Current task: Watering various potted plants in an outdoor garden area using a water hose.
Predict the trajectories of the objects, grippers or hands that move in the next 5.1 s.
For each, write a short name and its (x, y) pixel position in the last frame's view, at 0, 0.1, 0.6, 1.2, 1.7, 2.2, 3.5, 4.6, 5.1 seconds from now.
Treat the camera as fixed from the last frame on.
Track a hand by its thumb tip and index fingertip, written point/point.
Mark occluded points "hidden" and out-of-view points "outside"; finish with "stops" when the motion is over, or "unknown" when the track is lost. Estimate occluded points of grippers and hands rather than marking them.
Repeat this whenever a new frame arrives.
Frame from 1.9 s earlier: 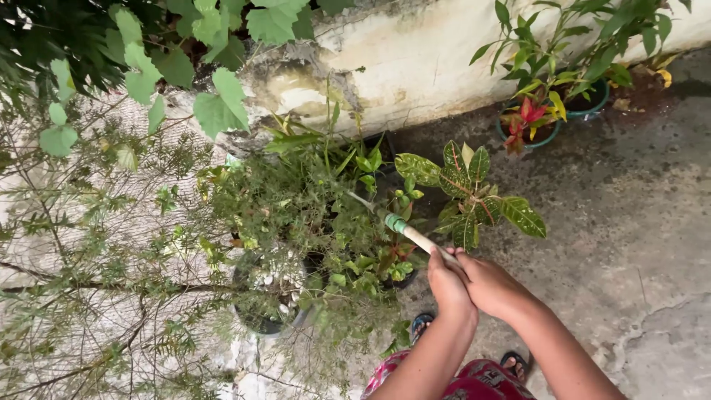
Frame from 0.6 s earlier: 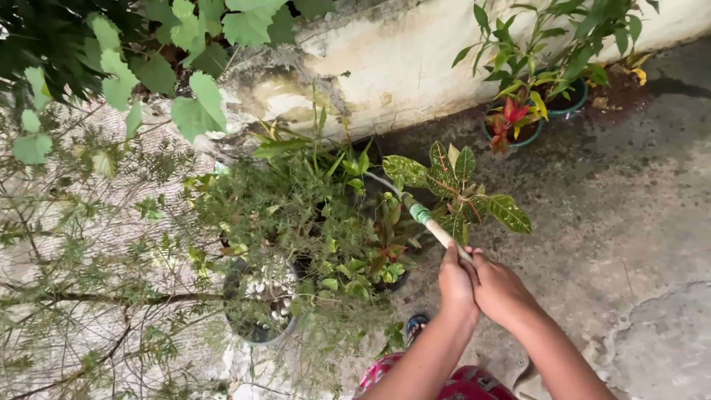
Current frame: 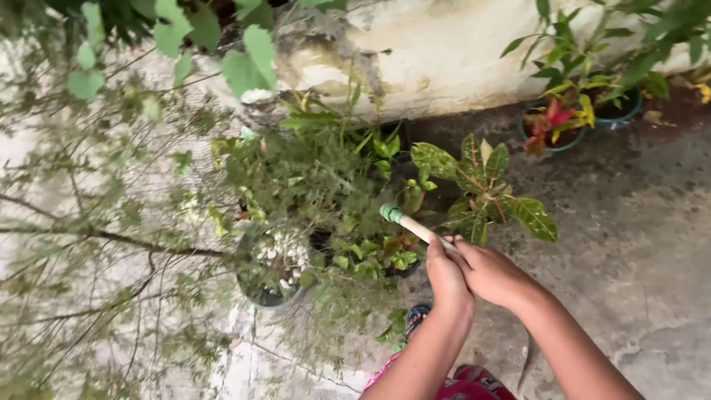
white garden hose with green nozzle: (420, 231) (412, 230) (394, 224) (388, 223) (387, 223) (386, 225) stops
left hand: (431, 240)/(451, 240) (422, 238)/(442, 236) (406, 233)/(422, 228) (401, 232)/(418, 226) (397, 230)/(415, 227) (395, 233)/(413, 228) (396, 236)/(413, 231) stops
right hand: (452, 253)/(451, 246) (442, 250)/(439, 249) (424, 243)/(423, 238) (417, 240)/(415, 237) (416, 240)/(414, 234) (414, 243)/(410, 231) (415, 244)/(412, 242) stops

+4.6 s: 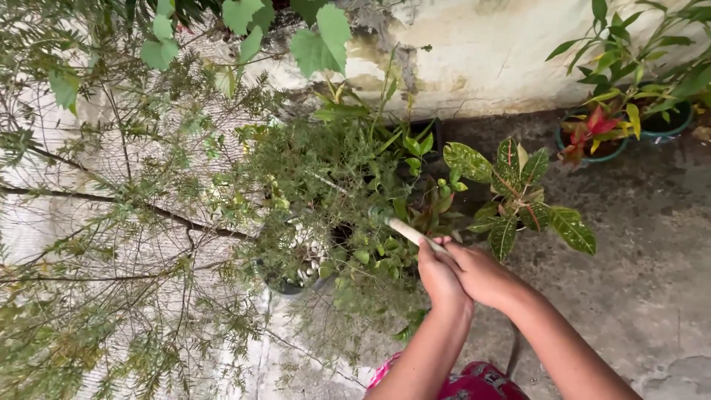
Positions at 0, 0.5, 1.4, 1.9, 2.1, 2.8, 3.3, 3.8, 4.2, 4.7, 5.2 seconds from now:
white garden hose with green nozzle: (411, 234) (410, 236) (475, 270) (590, 347) (599, 357) (608, 369) (572, 378) (475, 370) (457, 371) (442, 389) (443, 393)
left hand: (419, 243)/(439, 241) (420, 245)/(440, 243) (485, 284)/(505, 292) (541, 371)/(557, 372) (541, 386)/(559, 387) (474, 357)/(493, 351) outside outside outside/(449, 399) outside outside
right hand: (442, 255)/(437, 251) (442, 259)/(438, 256) (504, 304)/(501, 294) (600, 371)/(598, 381) (608, 379)/(602, 388) (612, 393)/outside outside (479, 395)/outside (460, 396)/outside outside outside

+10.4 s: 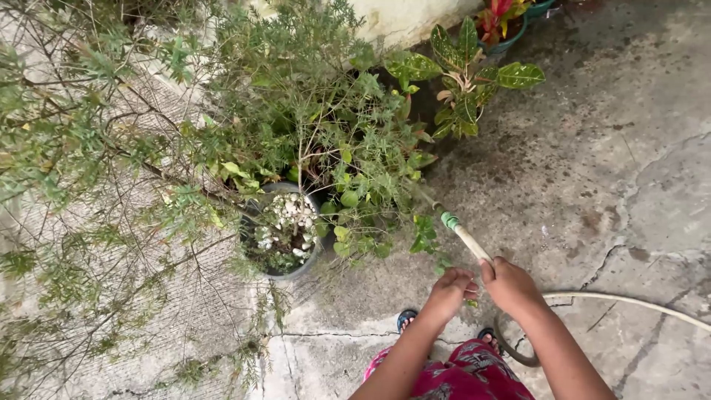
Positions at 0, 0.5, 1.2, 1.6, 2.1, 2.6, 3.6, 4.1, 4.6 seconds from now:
white garden hose with green nozzle: (473, 246) (474, 245) (384, 254) (370, 259) (366, 259) (367, 262) (365, 262) (359, 260) (359, 257)
left hand: (465, 278)/(472, 275) (463, 276)/(471, 274) (380, 263)/(406, 264) (378, 263)/(399, 255) (374, 263)/(390, 262) (376, 266)/(393, 266) (374, 266)/(390, 263) (369, 264)/(386, 265) (369, 261)/(386, 262)
right hand: (483, 261)/(493, 270) (483, 261)/(494, 270) (401, 268)/(412, 270) (395, 272)/(403, 267) (394, 274)/(404, 274) stops

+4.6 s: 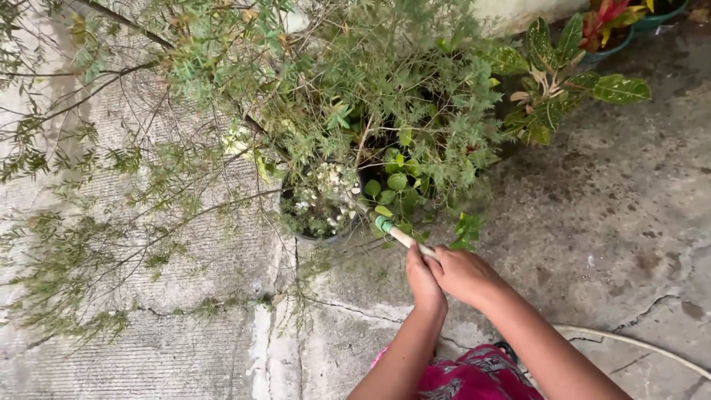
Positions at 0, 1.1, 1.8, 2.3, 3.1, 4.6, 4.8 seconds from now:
right hand: (430, 260)/(439, 265) (419, 258)/(429, 260) stops

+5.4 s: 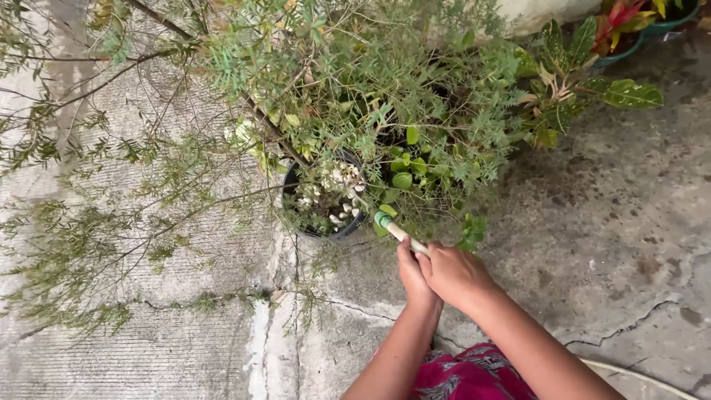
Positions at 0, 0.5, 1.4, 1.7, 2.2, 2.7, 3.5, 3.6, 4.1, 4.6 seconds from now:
white garden hose with green nozzle: (399, 233) (399, 234) (401, 235) (399, 237) (394, 230) (397, 231) (403, 228) (402, 229) (400, 216) (398, 215)
left hand: (404, 240)/(418, 247) (405, 240)/(422, 247) (405, 241)/(422, 248) (404, 242)/(420, 249) (399, 237)/(416, 243) (403, 238)/(418, 245) (408, 235)/(423, 242) (408, 235)/(422, 244) (405, 226)/(419, 236) (405, 223)/(420, 233)

